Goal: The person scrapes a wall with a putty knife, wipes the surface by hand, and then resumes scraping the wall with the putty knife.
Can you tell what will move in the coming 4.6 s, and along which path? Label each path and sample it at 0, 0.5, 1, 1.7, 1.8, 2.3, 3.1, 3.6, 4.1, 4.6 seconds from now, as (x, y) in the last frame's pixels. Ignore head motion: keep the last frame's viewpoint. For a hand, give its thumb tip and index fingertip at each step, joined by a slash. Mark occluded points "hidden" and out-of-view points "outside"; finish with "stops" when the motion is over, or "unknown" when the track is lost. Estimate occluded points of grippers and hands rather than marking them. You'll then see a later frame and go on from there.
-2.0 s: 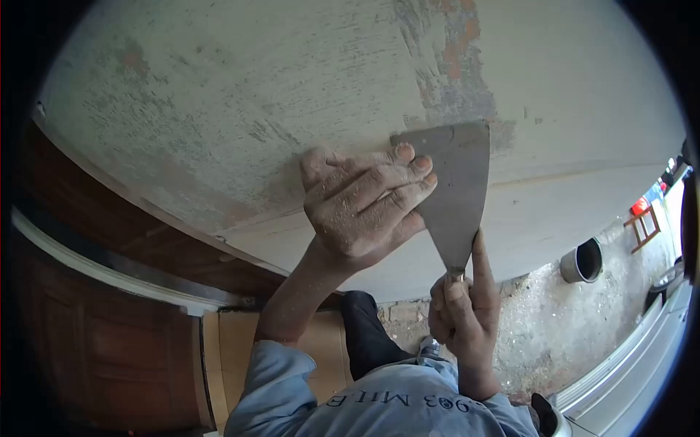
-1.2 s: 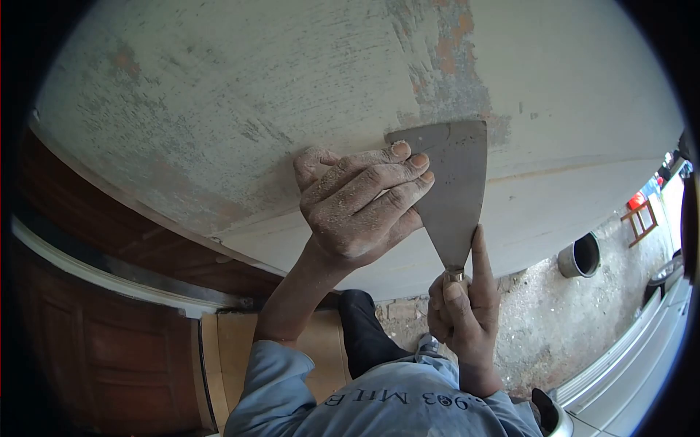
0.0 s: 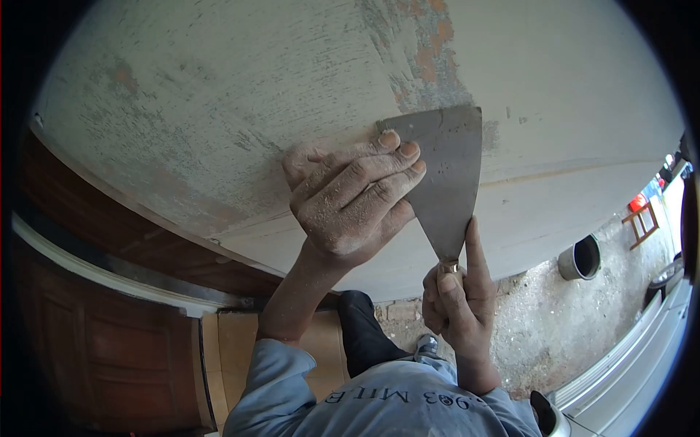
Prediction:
left hand: (406, 188)/(415, 182) (400, 187)/(411, 185) (416, 185)/(421, 175) (420, 196)/(428, 187) (421, 190)/(428, 180) (419, 184)/(427, 176) (416, 179)/(425, 171) (413, 184)/(425, 180) (409, 187)/(421, 181) (409, 190)/(415, 179)
right hand: (444, 276)/(460, 222) (439, 278)/(456, 223) (451, 274)/(466, 222) (459, 278)/(476, 223) (458, 273)/(474, 219) (459, 276)/(469, 223) (454, 275)/(467, 221) (454, 281)/(467, 228) (450, 277)/(465, 226) (445, 280)/(463, 227)

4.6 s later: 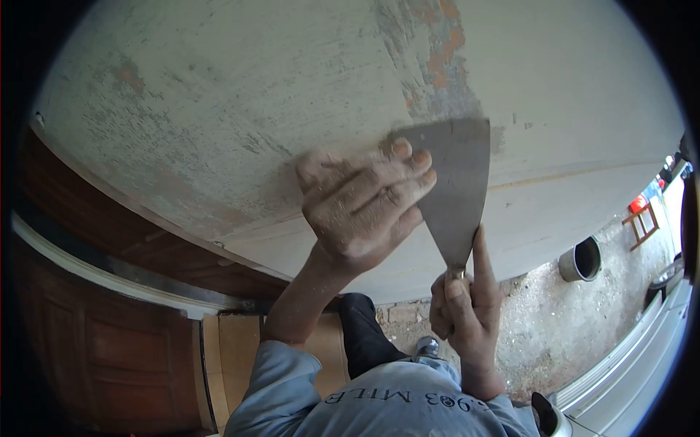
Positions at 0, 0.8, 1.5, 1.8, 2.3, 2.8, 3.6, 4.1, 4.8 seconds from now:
metal putty knife: (454, 200) (460, 182) (466, 196) (466, 187) (464, 191) (460, 195) (458, 203) (463, 191) (514, 315)
left hand: (417, 194)/(424, 183) (427, 169)/(437, 167) (436, 186)/(439, 179) (437, 176)/(440, 168) (428, 177)/(435, 174) (427, 183)/(432, 179) (419, 183)/(430, 182) (410, 174)/(422, 161) (410, 304)/(416, 285)
right hand: (452, 283)/(469, 230) (458, 269)/(473, 217) (467, 280)/(481, 227) (468, 276)/(479, 223) (464, 280)/(478, 227) (463, 280)/(478, 227) (453, 284)/(476, 232) (461, 276)/(481, 219) (500, 348)/(508, 333)

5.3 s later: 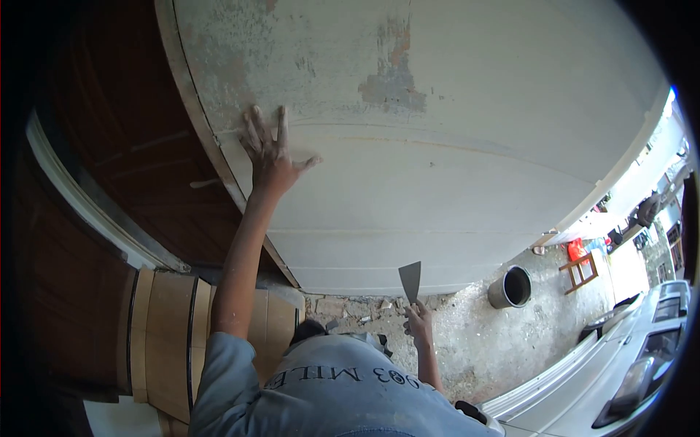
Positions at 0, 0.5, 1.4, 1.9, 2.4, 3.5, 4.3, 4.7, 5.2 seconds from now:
metal putty knife: (411, 284) (419, 328) (414, 377) (406, 406) (409, 384) (401, 399) (472, 416) (380, 428) (280, 400)
left hand: (313, 158)/(281, 111) (305, 165)/(282, 118) (257, 403)/(250, 400) (277, 375)/(274, 378) (282, 404)/(276, 404) (267, 383)/(259, 382) (340, 358)/(344, 353) (339, 408)/(361, 396) (253, 370)/(263, 364)
right hand: (407, 308)/(410, 299) (412, 349)/(418, 341) (408, 392)/(410, 386) (399, 416)/(401, 417) (403, 396)/(403, 394) (395, 415)/(399, 409) outside/(465, 429) outside/(386, 435) outside/(301, 425)

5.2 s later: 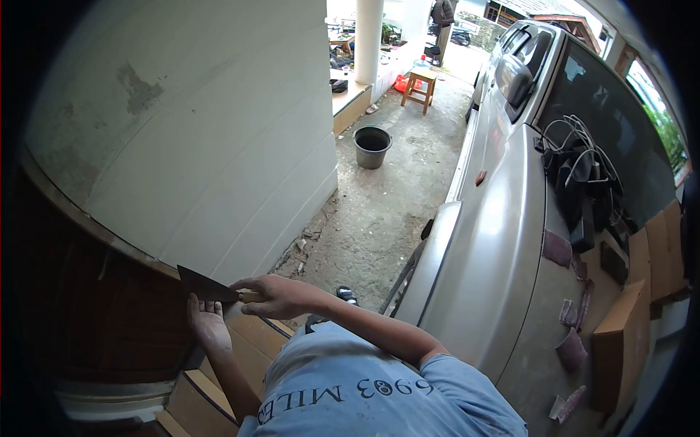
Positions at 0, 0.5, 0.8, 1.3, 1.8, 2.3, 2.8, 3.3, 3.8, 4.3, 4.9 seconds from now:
metal putty knife: (211, 290) (203, 309) (204, 309) (207, 307) (208, 306) (207, 299) (197, 270) (192, 268) (192, 259) (201, 246) (214, 232)
left hand: (189, 297)/(194, 291) (177, 315)/(183, 312) (180, 316)/(184, 315) (184, 317)/(185, 312) (183, 317)/(187, 312) (177, 311)/(184, 298) (170, 283)/(170, 276) (171, 282)/(164, 262) (170, 272)/(165, 269) (168, 247)/(179, 251) (162, 243)/(177, 231)
right hand: (246, 310)/(235, 288) (240, 330)/(224, 303) (241, 330)/(225, 304) (242, 328)/(227, 303) (242, 328)/(228, 302) (240, 311)/(232, 299) (238, 295)/(229, 284) (231, 293)/(226, 282) (228, 282)/(222, 271) (231, 280)/(235, 259) (230, 268)/(232, 253)

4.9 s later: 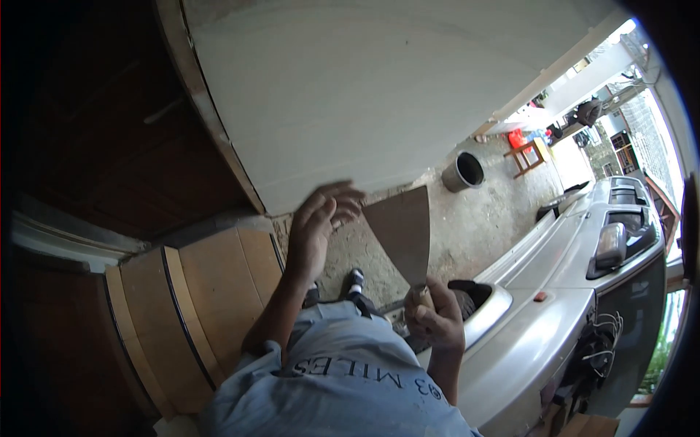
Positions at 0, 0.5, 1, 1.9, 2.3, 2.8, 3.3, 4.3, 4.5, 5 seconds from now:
metal putty knife: (406, 239) (307, 211) (282, 233) (257, 235) (246, 230) (288, 225) (382, 230) (423, 160) (417, 157) (385, 138)
left hand: (329, 200)/(353, 192) (275, 204)/(292, 190) (242, 224)/(245, 207) (367, 212)/(360, 176) (356, 203)/(347, 166) (279, 186)/(278, 175) (246, 212)/(239, 220) outside outside (401, 28)/(429, 6)
right hand: (420, 309)/(407, 274) (374, 250)/(366, 229) (348, 235)/(325, 224) (352, 236)/(335, 229) (348, 234)/(326, 226) (339, 238)/(326, 228) (400, 260)/(401, 246) (434, 185)/(435, 176) (430, 181)/(430, 172) (404, 160)/(402, 152)

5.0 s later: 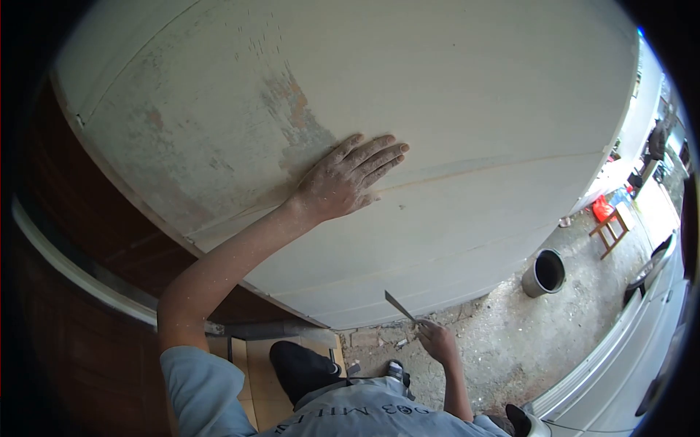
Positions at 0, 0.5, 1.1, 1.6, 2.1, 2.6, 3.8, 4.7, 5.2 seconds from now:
metal putty knife: (401, 309) (401, 309) (386, 297) (366, 237) (335, 188) (332, 183) (332, 191) (327, 183) (328, 190)
left hand: (378, 201)/(402, 157) (352, 194)/(367, 145) (322, 214)/(317, 175) (290, 219)/(281, 217) (315, 199)/(309, 180) (311, 193)/(305, 175) stops
right hand: (419, 334)/(420, 323) (415, 336)/(417, 323) (402, 325)/(406, 312) (380, 288)/(376, 260) (345, 244)/(355, 208) (342, 241)/(363, 207) (340, 247)/(358, 213) (334, 239)/(355, 205) (337, 244)/(355, 210)

